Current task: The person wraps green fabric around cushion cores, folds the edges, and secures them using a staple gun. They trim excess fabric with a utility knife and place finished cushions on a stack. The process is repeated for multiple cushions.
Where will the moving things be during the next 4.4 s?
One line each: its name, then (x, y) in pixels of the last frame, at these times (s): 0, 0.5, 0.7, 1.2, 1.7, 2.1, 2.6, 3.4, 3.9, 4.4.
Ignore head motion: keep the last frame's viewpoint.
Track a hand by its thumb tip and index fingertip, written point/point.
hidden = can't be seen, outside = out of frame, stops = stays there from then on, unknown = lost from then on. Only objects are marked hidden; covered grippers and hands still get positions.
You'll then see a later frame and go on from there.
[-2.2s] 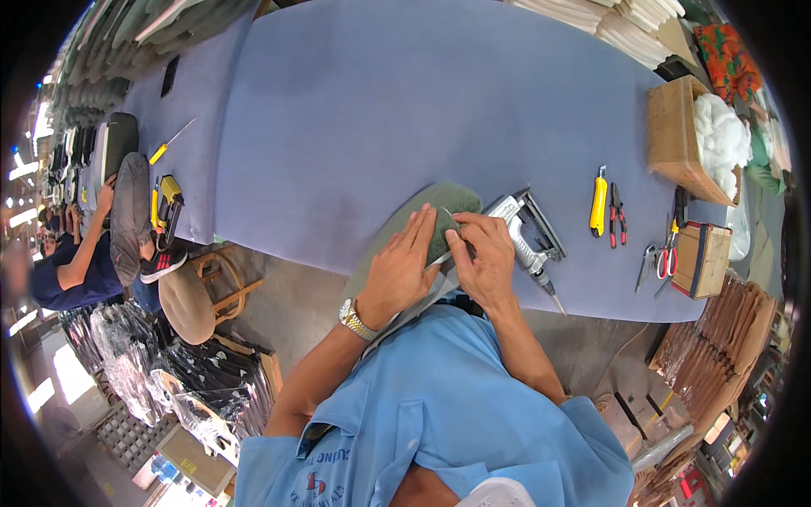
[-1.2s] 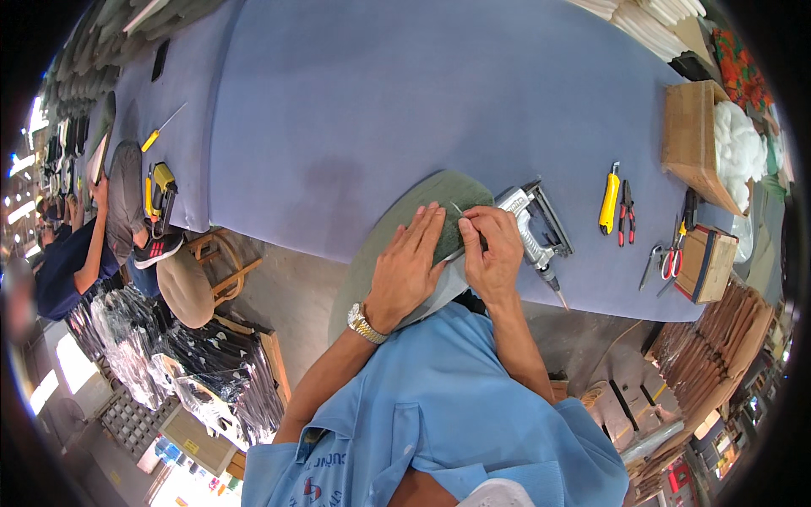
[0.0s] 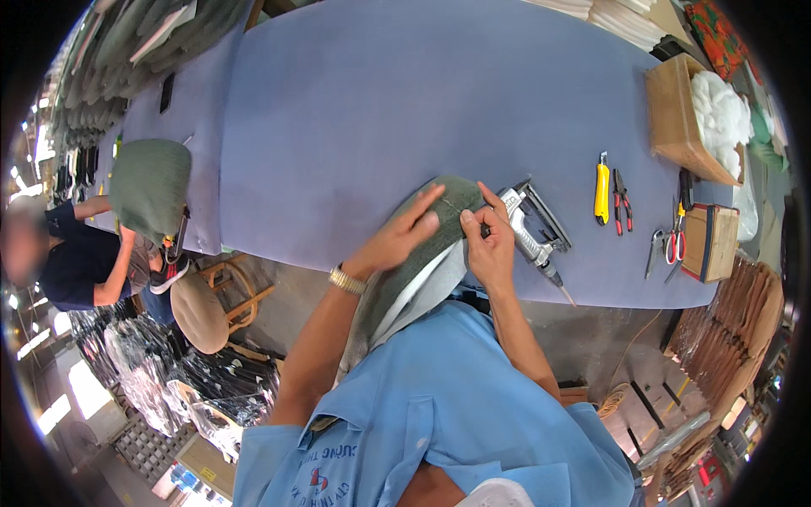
green fabric cushion with white backing: (405, 269) (402, 263) (406, 265) (417, 252) (420, 247) (420, 244) (412, 226) (411, 231) (409, 231) (397, 247)
silver pneumatic staple gun: (532, 228) (532, 228) (532, 228) (521, 217) (512, 247) (491, 248) (504, 256) (491, 245) (492, 247) (536, 216)
left hand: (441, 222)/(446, 187) (450, 219)/(441, 175) (451, 222)/(441, 174) (454, 225)/(447, 176) (447, 226)/(445, 175) (436, 233)/(444, 176) (445, 239)/(450, 183) (444, 238)/(446, 178) (448, 228)/(438, 182) (467, 224)/(443, 185)
right hand: (465, 213)/(470, 227) (456, 209)/(457, 222) (454, 210)/(459, 220) (510, 244)/(524, 211) (504, 265)/(511, 219) (482, 266)/(489, 223) (489, 273)/(496, 229) (476, 266)/(483, 221) (481, 273)/(484, 233) (518, 225)/(532, 203)

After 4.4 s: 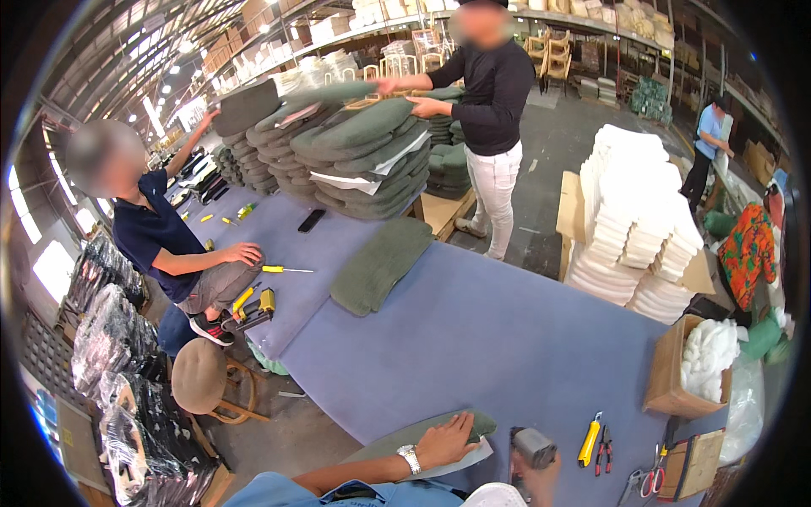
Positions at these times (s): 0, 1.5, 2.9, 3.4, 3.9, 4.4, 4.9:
green fabric cushion with white backing: (418, 442) (446, 396) stops
silver pneumatic staple gun: (531, 451) (552, 441) stops
left hand: (477, 445)/(473, 414) (377, 442)/(364, 430) (347, 505)/(347, 505) (319, 463)/(328, 463) outside (329, 421)/(342, 398) (382, 429)/(376, 428)
right hand: (515, 456)/(532, 444) (491, 422)/(491, 416) (429, 501)/(433, 497) outside (430, 484)/(431, 485) (463, 446)/(461, 445) (490, 415)/(486, 416)

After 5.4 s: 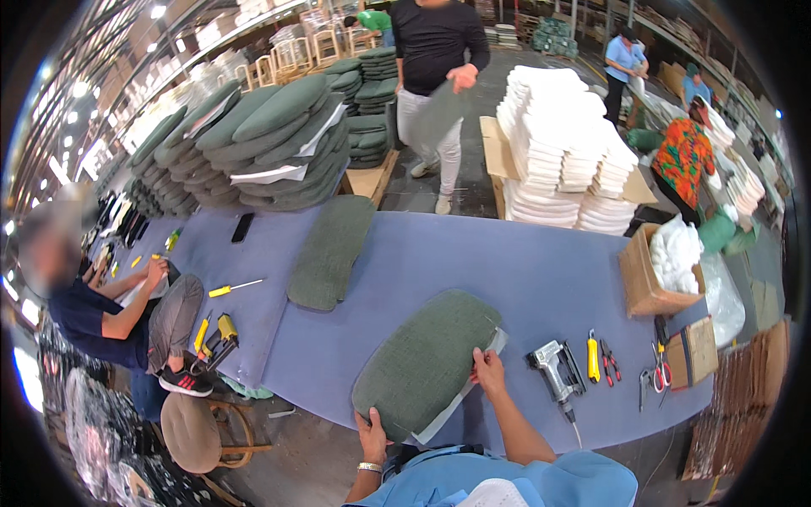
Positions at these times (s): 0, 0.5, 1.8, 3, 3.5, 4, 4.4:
green fabric cushion with white backing: (428, 365) (434, 363) (437, 406) (469, 397) (467, 406) (460, 400) (458, 400)
silver pneumatic staple gun: (556, 370) (556, 370) (556, 370) (556, 370) (555, 373) (528, 384) (524, 381)
left hand: (374, 409)/(359, 405) (387, 407)/(360, 407) (475, 345)/(474, 338) (485, 377)/(475, 346) (489, 376)/(477, 347) (486, 385)/(479, 349) (482, 385)/(477, 346)
right hand: (477, 351)/(481, 358) (487, 329)/(479, 343) (494, 357)/(481, 383) (530, 375)/(536, 375) (541, 383)/(548, 363) (518, 400)/(519, 374) (513, 398)/(514, 371)

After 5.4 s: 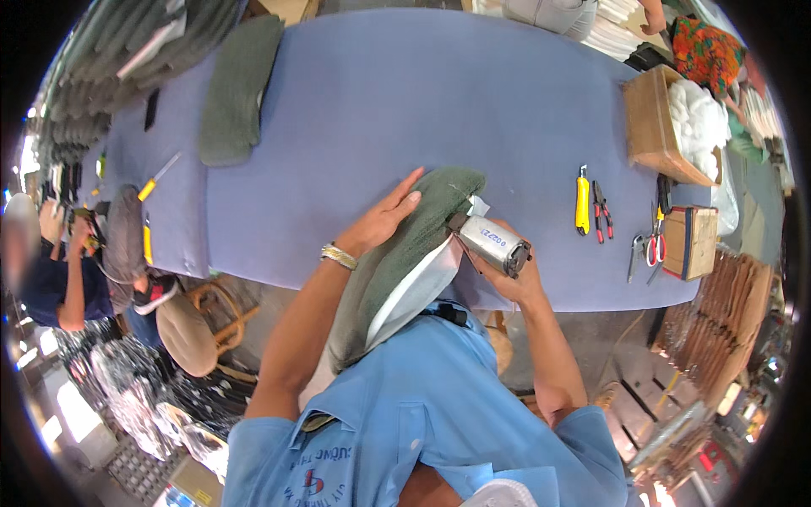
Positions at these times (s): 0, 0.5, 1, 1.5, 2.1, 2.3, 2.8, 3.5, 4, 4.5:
green fabric cushion with white backing: (400, 260) (409, 253) (410, 246) (410, 244) (398, 258) (404, 261) (411, 244) (412, 245) (419, 240) (400, 255)
silver pneumatic staple gun: (489, 242) (483, 245) (481, 259) (476, 264) (469, 255) (471, 257) (467, 269) (462, 275) (462, 279) (530, 229)
left hand: (425, 203)/(427, 176) (438, 242)/(420, 195) (436, 245)/(416, 199) (424, 249)/(414, 197) (402, 222)/(402, 197) (422, 250)/(411, 207) (418, 260)/(400, 213) (419, 260)/(404, 212) (411, 262)/(408, 212) (447, 237)/(431, 192)
right hand: (475, 259)/(476, 228) (470, 260)/(475, 227) (468, 272)/(468, 233) (463, 281)/(462, 236) (456, 270)/(459, 234) (458, 271)/(460, 235) (457, 279)/(454, 243) (452, 286)/(451, 251) (452, 292)/(452, 256) (521, 219)/(526, 203)

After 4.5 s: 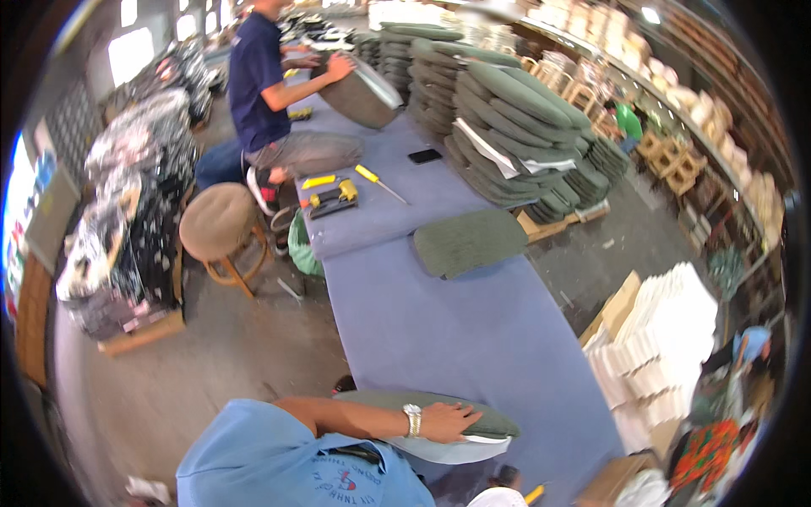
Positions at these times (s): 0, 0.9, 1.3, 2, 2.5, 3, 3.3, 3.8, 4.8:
green fabric cushion with white backing: (424, 421) (421, 426) (423, 424) (422, 423) (420, 421) (413, 423) (417, 424) (419, 424) (441, 411)
silver pneumatic staple gun: (506, 479) hidden hidden hidden hidden hidden (487, 480) stops
left hand: (462, 441)/(482, 415) (224, 283)/(237, 250) (228, 284)/(239, 252) (239, 265)/(243, 231) (366, 372)/(366, 367) (364, 393)/(363, 387) (368, 393)/(363, 387) (359, 386)/(354, 386) (410, 391)/(402, 384)
right hand: (504, 472)/(510, 469) (518, 432)/(523, 431) (516, 437)/(519, 435) (514, 436)/(517, 435) (523, 433)/(517, 433) (499, 443)/(499, 445) (465, 445)/(455, 457) (451, 443)/(446, 452) (480, 406)/(469, 423)

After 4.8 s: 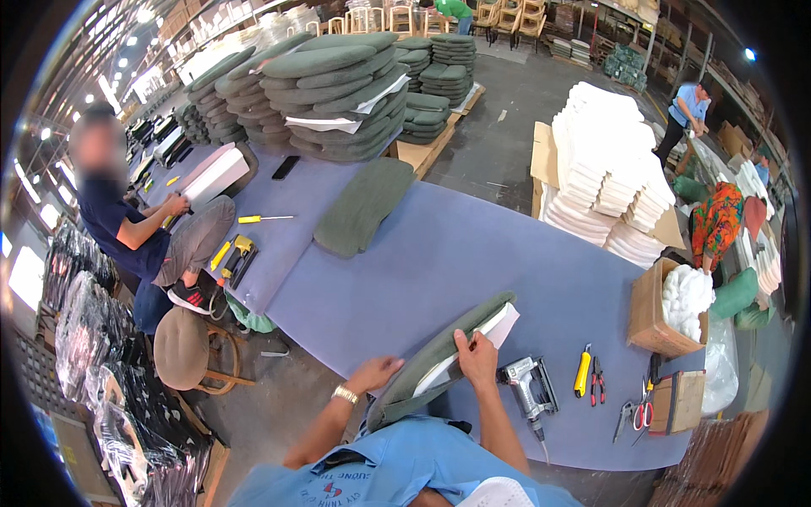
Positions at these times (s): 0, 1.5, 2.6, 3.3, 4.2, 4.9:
green fabric cushion with white backing: (438, 357) (441, 350) (459, 347) (453, 350) stops
silver pneumatic staple gun: (528, 388) (528, 388) (518, 352) (503, 367) (497, 378) (494, 380)
left hand: (403, 361)/(396, 360) (461, 347)/(449, 323) (462, 350)/(447, 321) (463, 360)/(449, 326) (459, 370)/(450, 329) (460, 374)/(457, 326)
right hand: (462, 330)/(466, 350) (467, 340)/(466, 351) (500, 362)/(509, 335) (488, 374)/(492, 348) (481, 385)/(485, 356) (478, 388)/(480, 358)

